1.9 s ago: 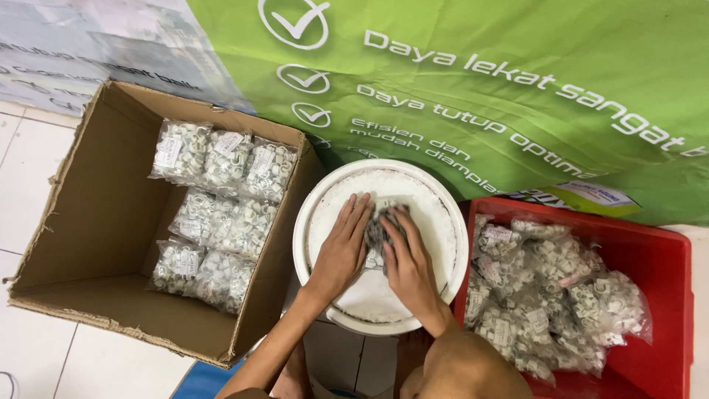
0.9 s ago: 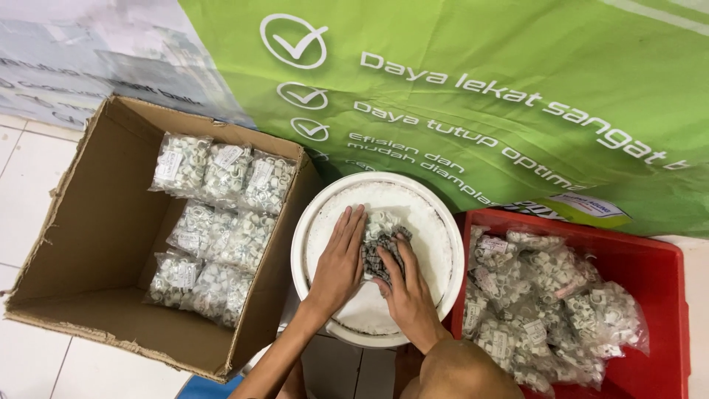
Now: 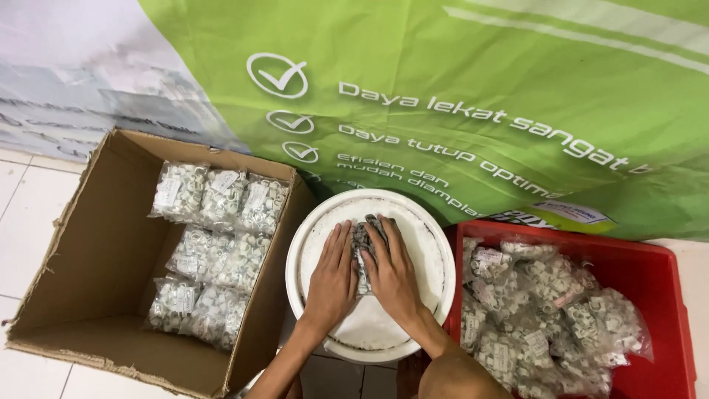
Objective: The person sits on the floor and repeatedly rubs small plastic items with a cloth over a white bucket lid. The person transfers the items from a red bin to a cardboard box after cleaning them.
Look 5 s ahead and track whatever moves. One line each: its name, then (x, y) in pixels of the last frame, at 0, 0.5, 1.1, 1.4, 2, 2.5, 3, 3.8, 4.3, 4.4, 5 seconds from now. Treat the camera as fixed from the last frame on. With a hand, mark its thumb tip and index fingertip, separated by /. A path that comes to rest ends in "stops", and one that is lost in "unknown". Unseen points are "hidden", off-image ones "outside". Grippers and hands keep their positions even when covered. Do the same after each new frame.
gray patterned cloth: (370, 236) (376, 278) (373, 272) (374, 258) (379, 234) (383, 244) (384, 294) (378, 225) (378, 237) (378, 246) (380, 287)
right hand: (364, 253)/(367, 225) (406, 310)/(370, 275) (363, 291)/(374, 257) (370, 267)/(367, 242) (364, 247)/(377, 222) (370, 258)/(384, 234) (389, 312)/(381, 282) (368, 228)/(380, 209) (367, 247)/(378, 223) (374, 265)/(376, 236) (388, 305)/(376, 269)

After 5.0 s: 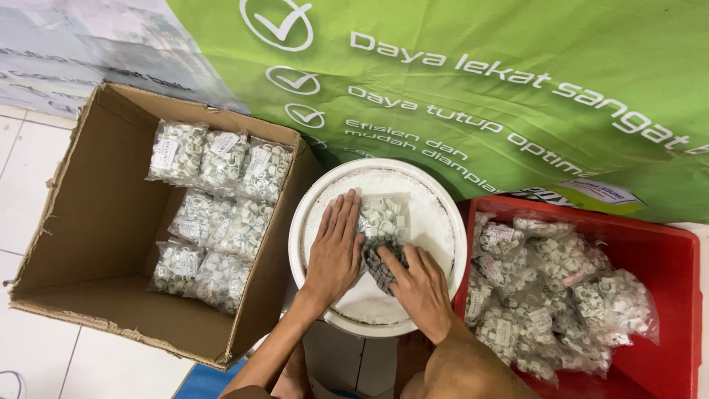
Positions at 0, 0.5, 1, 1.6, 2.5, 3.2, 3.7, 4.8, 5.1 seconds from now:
gray patterned cloth: (385, 264) (380, 203) (381, 217) (390, 261) (386, 226) (385, 232) (387, 199) (376, 213) (376, 206)
right hand: (392, 282)/(382, 246) (380, 212)/(377, 188) (381, 236)/(380, 207) (399, 277)/(389, 246) (385, 248)/(384, 219) (389, 245)/(387, 219) (375, 203)/(390, 185) (380, 230)/(378, 201) (373, 216)/(377, 190)

